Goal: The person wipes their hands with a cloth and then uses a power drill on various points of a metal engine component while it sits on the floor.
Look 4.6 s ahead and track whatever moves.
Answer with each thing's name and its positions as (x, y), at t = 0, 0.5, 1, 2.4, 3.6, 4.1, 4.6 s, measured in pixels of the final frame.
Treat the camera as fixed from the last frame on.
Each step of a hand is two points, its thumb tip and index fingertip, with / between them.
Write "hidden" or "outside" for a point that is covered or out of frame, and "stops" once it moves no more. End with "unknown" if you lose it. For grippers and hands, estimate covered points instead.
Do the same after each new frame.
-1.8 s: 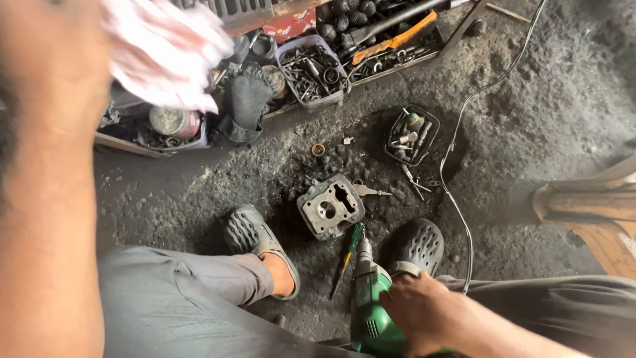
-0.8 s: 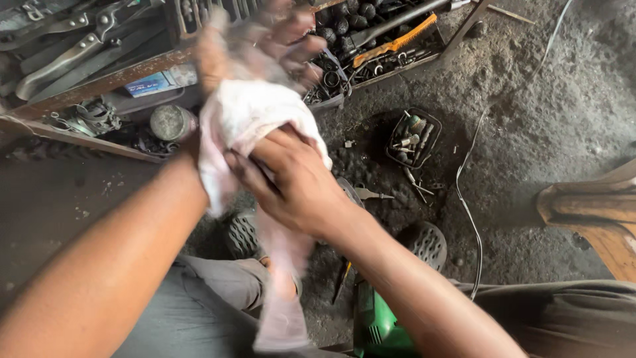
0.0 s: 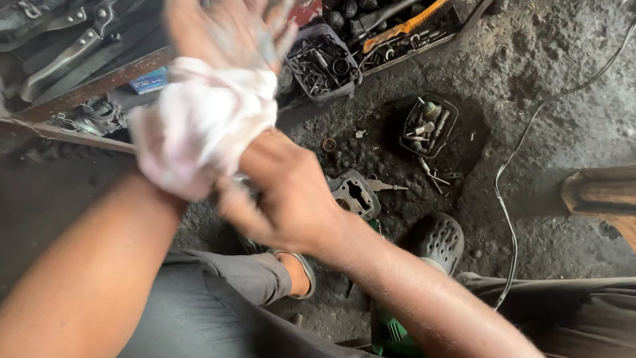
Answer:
pink and white cloth: (204, 124) (269, 27) (314, 60) (302, 163) (222, 54) (38, 54) (1, 106)
green power drill: (393, 330) (393, 330) (393, 330) (393, 330) (393, 330) (360, 309) (354, 297)
left hand: outside outside (346, 123)/(310, 124) (330, 96)/(324, 105) (211, 4)/outside outside (335, 170)/(332, 177)
right hand: (220, 163)/(223, 149) (302, 21)/(295, 22) (316, 56)/(314, 39) (321, 131)/(332, 107) (359, 278)/(345, 221) (377, 330)/(371, 268) (398, 347)/(383, 267)

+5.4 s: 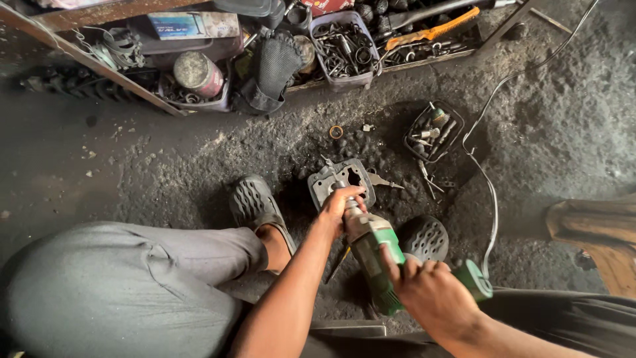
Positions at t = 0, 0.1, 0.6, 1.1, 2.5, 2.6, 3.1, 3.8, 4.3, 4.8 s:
green power drill: (380, 259) (383, 260) (395, 257) (382, 247) (365, 211) (366, 210) (367, 209) (367, 210) (366, 218) (382, 264)
metal engine cylinder head: (340, 185) (340, 185) (346, 179) (352, 161) (348, 154) stops
left hand: (361, 187)/(361, 194) (357, 185)/(360, 196) (320, 188)/(324, 191) (352, 171)/(365, 188) (359, 168)/(362, 175) (359, 168)/(362, 175) (359, 165)/(363, 173) (358, 164)/(363, 172) (357, 168)/(362, 175) (380, 202)/(376, 206)
right hand: (420, 296)/(392, 249) (422, 316)/(401, 244) (432, 314)/(416, 237) (406, 296)/(396, 225) (394, 250)/(375, 192) (394, 249)/(374, 192) (393, 247)/(373, 190) (396, 248)/(375, 191) (389, 254)/(372, 200) (402, 294)/(378, 250)

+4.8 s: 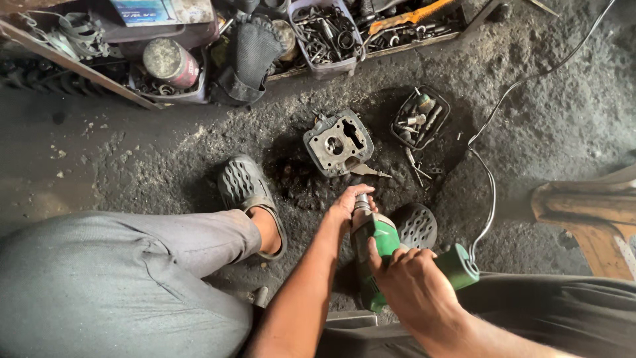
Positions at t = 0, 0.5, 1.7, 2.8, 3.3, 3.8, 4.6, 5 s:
green power drill: (378, 251) (397, 268) (408, 269) (384, 272) (396, 273) (387, 266) stops
left hand: (372, 189)/(368, 194) (391, 211)/(389, 213) (352, 181)/(352, 183) (368, 205)/(370, 213) (358, 205)/(345, 207) (375, 205)/(377, 216) (389, 203)/(385, 212) (385, 204)/(386, 211)
right hand: (400, 279)/(374, 236) (418, 309)/(394, 256) (416, 304)/(399, 261) (411, 317)/(385, 264) (411, 309)/(392, 265) (408, 307)/(387, 258) (399, 304)/(383, 264) (406, 308)/(385, 265)

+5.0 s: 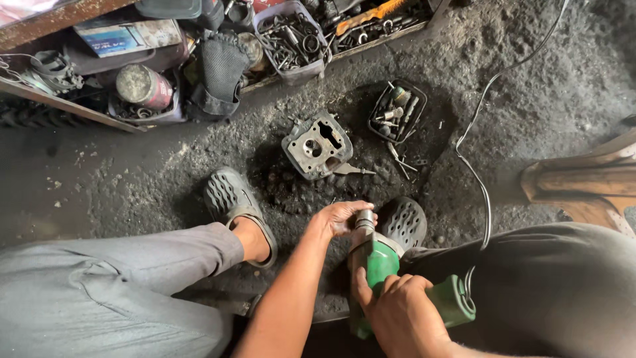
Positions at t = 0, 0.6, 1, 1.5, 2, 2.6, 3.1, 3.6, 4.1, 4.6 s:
left hand: (371, 205)/(373, 212) (360, 212)/(368, 214) (364, 211)/(370, 218) (367, 212)/(369, 221) (368, 215)/(366, 225) (372, 208)/(369, 220) (364, 220)/(367, 221) stops

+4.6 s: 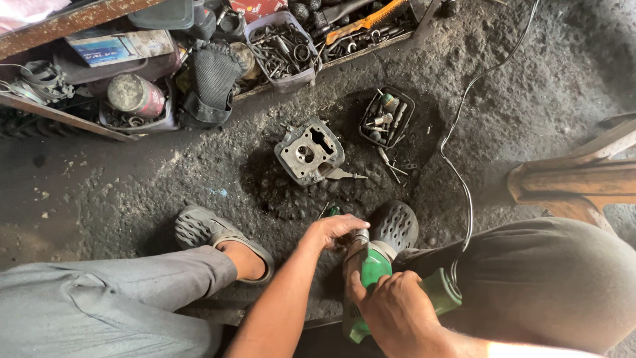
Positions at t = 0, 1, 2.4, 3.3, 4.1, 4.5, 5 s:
thin metal drill bit: (324, 209) (324, 209) (324, 209) (324, 209) (324, 209) (320, 206) (362, 219)
left hand: (363, 225)/(361, 227) (368, 230)/(363, 237) (361, 227)/(357, 233) (319, 221)/(313, 222) (314, 218)/(313, 220) (316, 216)/(310, 214) (354, 220)/(353, 224)

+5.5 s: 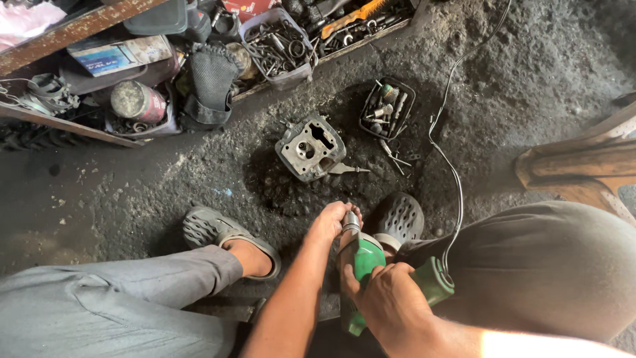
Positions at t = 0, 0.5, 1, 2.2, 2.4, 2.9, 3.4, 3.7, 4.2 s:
green power drill: (365, 266) (371, 262) (370, 265) (371, 280) (383, 269) (392, 242) (391, 235) (398, 246) (372, 247)
metal engine cylinder head: (310, 147) (310, 147) (310, 147) (310, 147) (314, 145) (316, 137) (311, 138) (305, 171) (298, 160)
left hand: (349, 203)/(353, 208) (357, 198)/(361, 202) (370, 204)/(369, 212) (327, 186)/(290, 185) (328, 179)/(287, 174) (323, 151)/(294, 160) (311, 144)/(291, 157) (296, 144)/(277, 163) (288, 118)/(280, 131)
right hand: (382, 312)/(349, 264) (378, 308)/(355, 258) (375, 304)/(356, 262) (412, 309)/(368, 263) (435, 285)/(380, 247) (431, 257)/(378, 226) (422, 246)/(377, 211) (423, 258)/(391, 217) (407, 280)/(381, 213)

